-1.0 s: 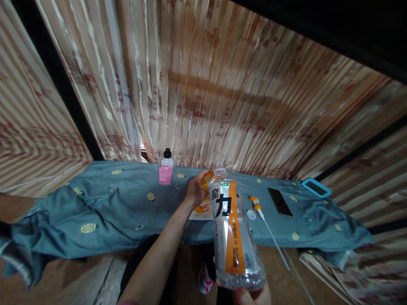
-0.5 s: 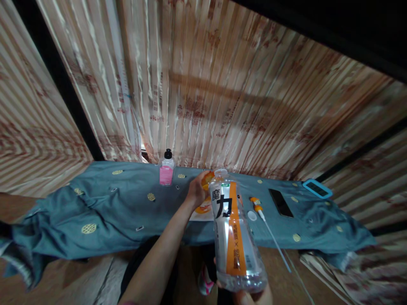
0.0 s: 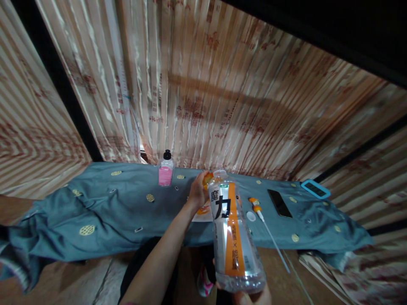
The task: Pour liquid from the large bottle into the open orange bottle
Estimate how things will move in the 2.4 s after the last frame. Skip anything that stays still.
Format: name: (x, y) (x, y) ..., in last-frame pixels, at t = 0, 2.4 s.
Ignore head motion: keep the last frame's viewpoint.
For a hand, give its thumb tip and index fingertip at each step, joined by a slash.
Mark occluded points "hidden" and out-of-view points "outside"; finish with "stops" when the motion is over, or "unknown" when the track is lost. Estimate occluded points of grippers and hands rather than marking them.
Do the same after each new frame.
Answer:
right hand: (239, 282)/(242, 247) (240, 290)/(239, 241)

